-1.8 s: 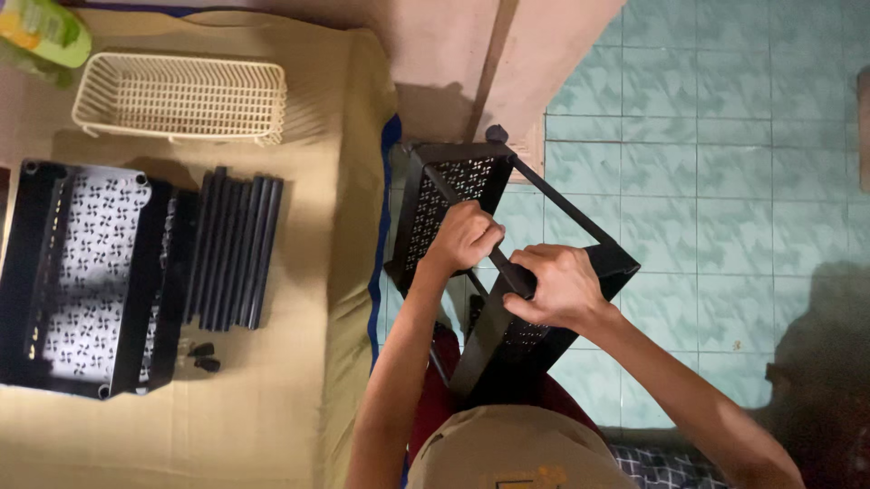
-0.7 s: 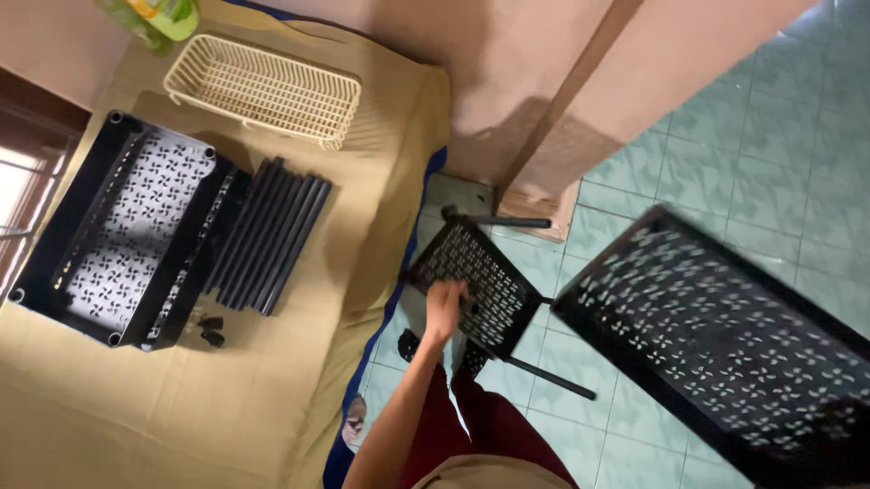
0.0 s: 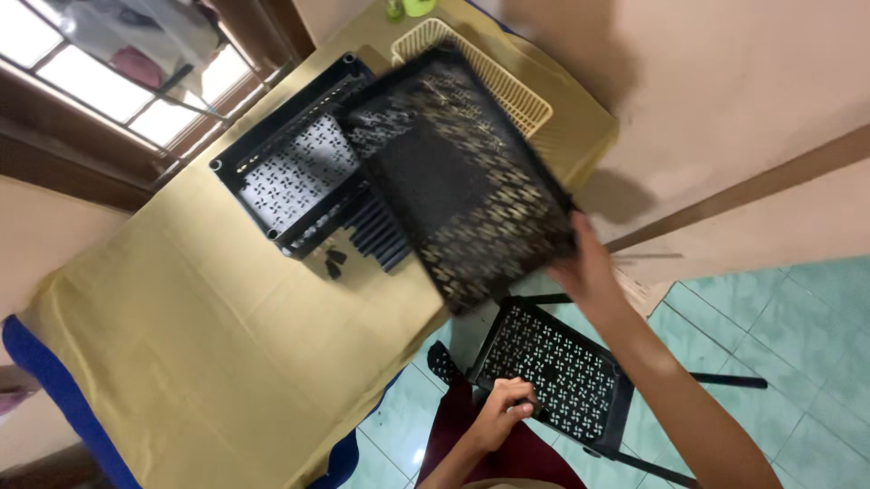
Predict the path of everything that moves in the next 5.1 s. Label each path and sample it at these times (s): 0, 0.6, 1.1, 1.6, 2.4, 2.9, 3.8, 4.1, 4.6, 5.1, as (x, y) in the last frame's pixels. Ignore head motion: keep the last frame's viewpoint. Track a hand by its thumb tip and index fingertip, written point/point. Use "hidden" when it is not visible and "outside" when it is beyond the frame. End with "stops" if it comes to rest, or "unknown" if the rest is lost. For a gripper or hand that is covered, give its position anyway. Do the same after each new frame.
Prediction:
black perforated tray: (455, 177) (311, 150) (285, 142) stops
black perforated tray with wheels: (551, 374) (502, 364) (533, 348) (542, 333) (589, 333) (601, 334) (544, 366) (530, 381) (532, 326) (549, 323)
black rod: (541, 299) (544, 294) (586, 353) (630, 413) (623, 415) (619, 414) (603, 370) (629, 381) (553, 331) (422, 237)
black rod: (519, 401) (484, 404) (511, 407) (502, 387) (516, 408) (520, 412) (502, 435) (522, 435) (555, 435) (629, 381)
black rod: (714, 379) (652, 369) (674, 386) (635, 415) (688, 413) (696, 419) hidden hidden (659, 310) (610, 227)
black rod: (659, 471) (640, 472) (622, 472) (552, 436) hidden hidden outside outside (641, 381) (672, 294)
left hand: (532, 409)/(528, 410) (494, 420)/(491, 413) (517, 431)/(512, 413) (540, 418)/(555, 384) (560, 319)/(555, 292) (562, 315)/(559, 291) (541, 328)/(530, 295) (524, 314)/(515, 307) (506, 315)/(487, 294) (497, 329)/(474, 330)
right hand: (580, 220)/(560, 218) (401, 159)/(390, 172) (541, 278)/(574, 269) (603, 350)/(596, 372) (597, 330)/(593, 358) (585, 331)/(590, 362) (578, 348)/(582, 344) (591, 344)/(591, 343) (540, 292)/(548, 291) (438, 212)/(445, 220)

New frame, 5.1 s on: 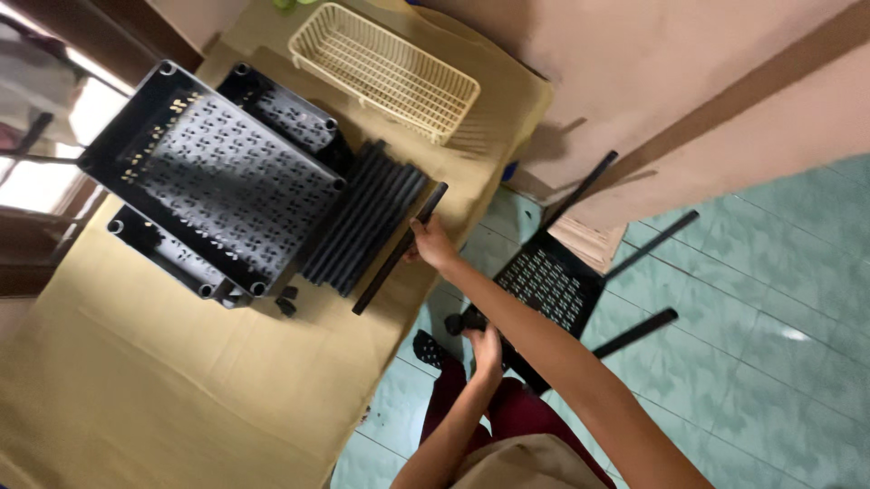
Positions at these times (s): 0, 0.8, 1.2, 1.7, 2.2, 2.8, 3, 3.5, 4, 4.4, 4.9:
black perforated tray with wheels: (541, 299) (524, 304) (524, 283) (555, 288) (568, 294) (546, 308) (555, 300) (572, 305) (550, 269) (563, 289) (555, 300)
black rod: (400, 249) (391, 230) stops
black rod: (628, 337) (594, 367) (594, 382) (574, 411) (574, 417) (576, 388) (603, 373) (612, 352) (598, 371) (591, 400) (586, 377)
black rod: (579, 192) (601, 191) (627, 201) (689, 277) (698, 303) (649, 311) (665, 299) (704, 327) (649, 273) (678, 313) (666, 307)
black rod: (651, 244) (664, 258) (649, 276) (653, 351) (652, 368) (632, 386) (655, 382) (635, 362) (614, 342) (631, 379) (652, 386)
left hand: (492, 318)/(468, 322) (487, 313)/(466, 306) (493, 306)/(466, 288) (517, 301)/(496, 279) (528, 302)/(509, 285) (527, 306)/(501, 293) (529, 294)/(503, 283) (540, 282)/(517, 277) (536, 275)/(511, 253) (535, 286)/(514, 262) (530, 290)/(506, 273)
right hand: (409, 217)/(416, 223) (427, 234)/(433, 238) (555, 359)/(566, 389) (521, 358)/(519, 377) (518, 366)/(528, 378) (531, 372)/(544, 362) (536, 360)/(550, 353) (562, 342)/(557, 330) (548, 334)/(548, 360) (531, 356)/(546, 374) (543, 366)/(562, 363)

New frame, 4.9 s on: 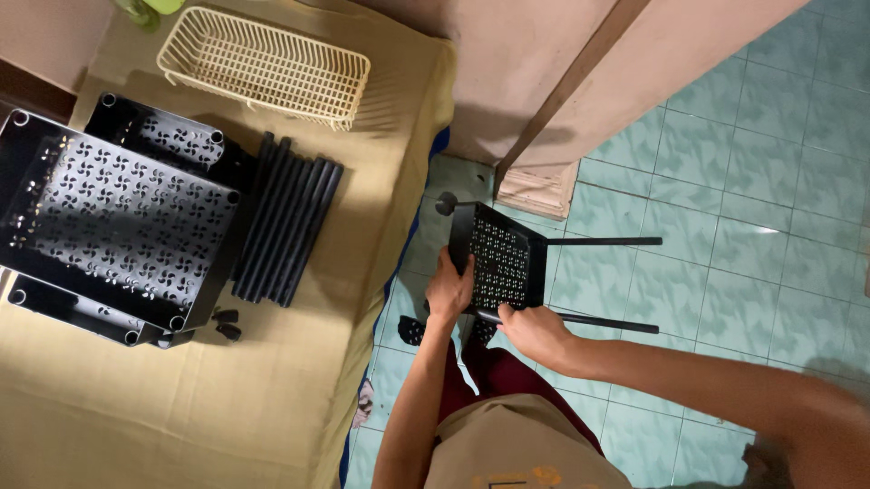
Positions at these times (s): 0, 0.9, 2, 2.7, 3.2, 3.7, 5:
black perforated tray with wheels: (499, 261) (480, 272) (486, 271) (479, 244) (538, 235) (527, 228) (506, 249)
black rod: (537, 330) (370, 221) (275, 199) stops
black rod: (604, 242) (606, 209) (657, 224) (618, 264) (568, 306) (558, 307) (534, 309)
black rod: (605, 322) (656, 308) (614, 319) (593, 301) (654, 257) (626, 266) (604, 288)
left hand: (472, 257)/(448, 245) (429, 283)/(407, 269) (426, 295)/(404, 278) (415, 289)/(398, 272) (507, 266)/(485, 224) (497, 237)/(485, 217) (495, 238)/(475, 217)
right hand: (499, 328)/(517, 321) (367, 240)/(345, 234) (529, 174)/(549, 151) (608, 241)/(604, 258) (560, 284)/(570, 307) (527, 231)/(527, 252) (508, 221)/(501, 247)

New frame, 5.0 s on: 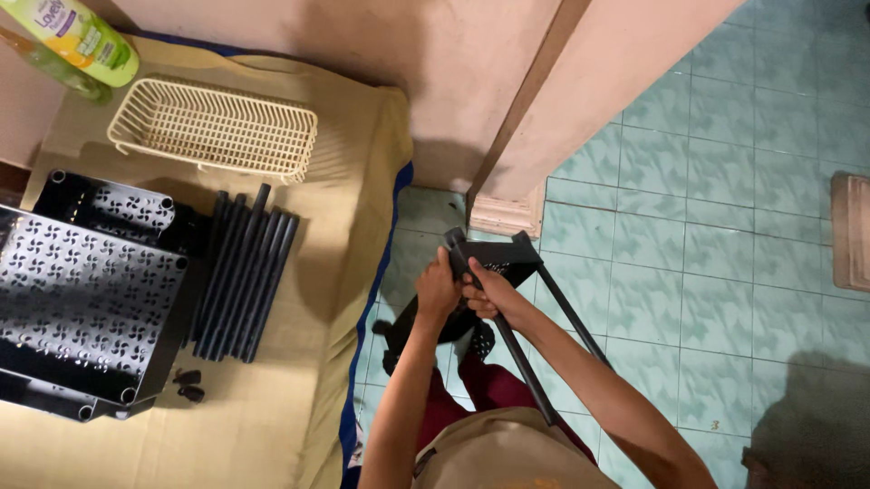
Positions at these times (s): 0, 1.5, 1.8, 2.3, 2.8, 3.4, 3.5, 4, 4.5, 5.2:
black perforated tray with wheels: (476, 285) (440, 305) (434, 299) (428, 299) (422, 285) (448, 278) (452, 279) (471, 268) (471, 276) (453, 335)
black rod: (510, 342) (367, 283) (282, 278) (268, 271) (266, 262) stops
black rod: (574, 316) (551, 284) (520, 253) (478, 207) (505, 267) (508, 330) (504, 339) (502, 353) (508, 346) (530, 305)
left hand: (466, 275)/(445, 256) (411, 279)/(386, 262) (410, 293)/(385, 287) (391, 297)/(373, 299) (404, 314)/(378, 303) (443, 285)/(421, 269) (441, 287)/(420, 270) (443, 286)/(423, 268) (447, 286)/(423, 263) (456, 282)/(433, 272)
right hand: (473, 259)/(470, 285) (408, 193)/(396, 197) (312, 215)/(312, 213) (275, 216)/(280, 203) (440, 237)/(449, 256) (453, 277)/(454, 302) (456, 278)/(458, 301) (448, 289)/(462, 310) (453, 291)/(463, 305) (472, 286)/(483, 283)

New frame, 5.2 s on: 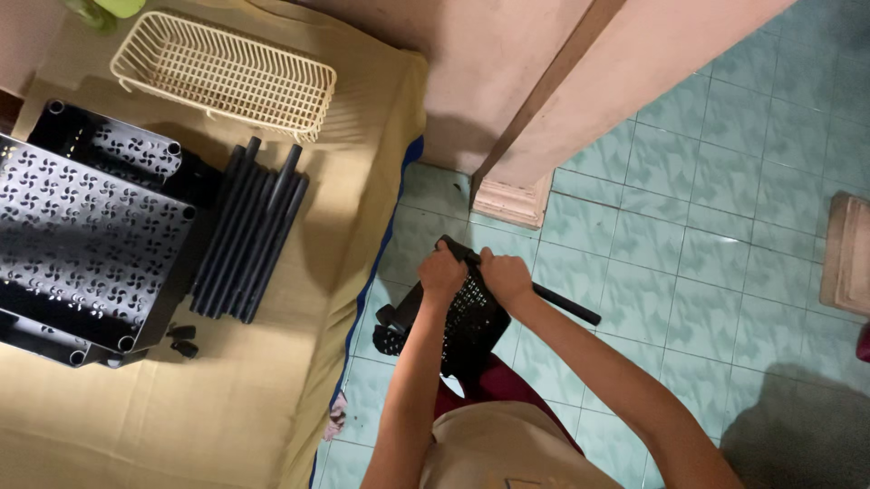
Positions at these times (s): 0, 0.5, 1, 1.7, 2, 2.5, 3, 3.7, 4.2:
black perforated tray with wheels: (455, 315) (456, 304) (453, 315) (422, 284) (396, 320) (380, 343) (299, 404) (216, 466) outside
black rod: (541, 292) (532, 338) (523, 309) (464, 147) (311, 189) (252, 221) (252, 221) hidden hidden
black caster wheel: hidden hidden hidden hidden hidden hidden (336, 300) (257, 334) (242, 365)
black caster wheel: hidden hidden hidden (456, 179) (438, 193) (408, 218) (392, 274) (356, 404) (328, 441)
left hand: (464, 262)/(442, 249) (478, 269)/(461, 247) (449, 252)/(432, 246) (323, 315)/(327, 307) (300, 365)/(305, 353) (283, 403)/(268, 384) outside/(185, 479) outside outside
right hand: (480, 268)/(491, 266) (482, 269)/(490, 273) (493, 284)/(496, 276) (493, 119)/(484, 134) (357, 131)/(364, 137) (312, 169)/(319, 173) (370, 310)/(373, 303) (321, 441)/(307, 432) (283, 432)/(277, 381)

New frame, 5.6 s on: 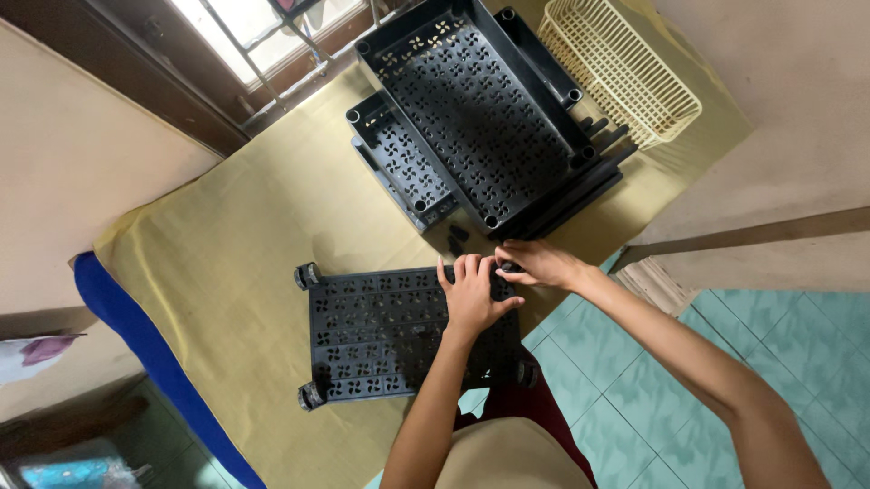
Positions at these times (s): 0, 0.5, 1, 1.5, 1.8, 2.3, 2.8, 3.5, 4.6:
black caster wheel: (507, 265) (545, 258) (507, 238) (485, 240) stops
left hand: (523, 301)/(493, 258) (526, 302)/(494, 259) (522, 301)/(494, 251) (505, 389)/(527, 296) (520, 381)/(528, 296) (514, 376)/(525, 304) (512, 373)/(528, 303) (520, 376)/(522, 299) (510, 371)/(520, 300)
right hand: (504, 277)/(504, 261) (532, 265)/(537, 250) (500, 247)/(506, 226) (524, 276)/(532, 265) (540, 339)/(539, 362) (519, 363)/(534, 354) (525, 377)/(523, 363) (534, 348)/(522, 388) (521, 360)/(524, 383)

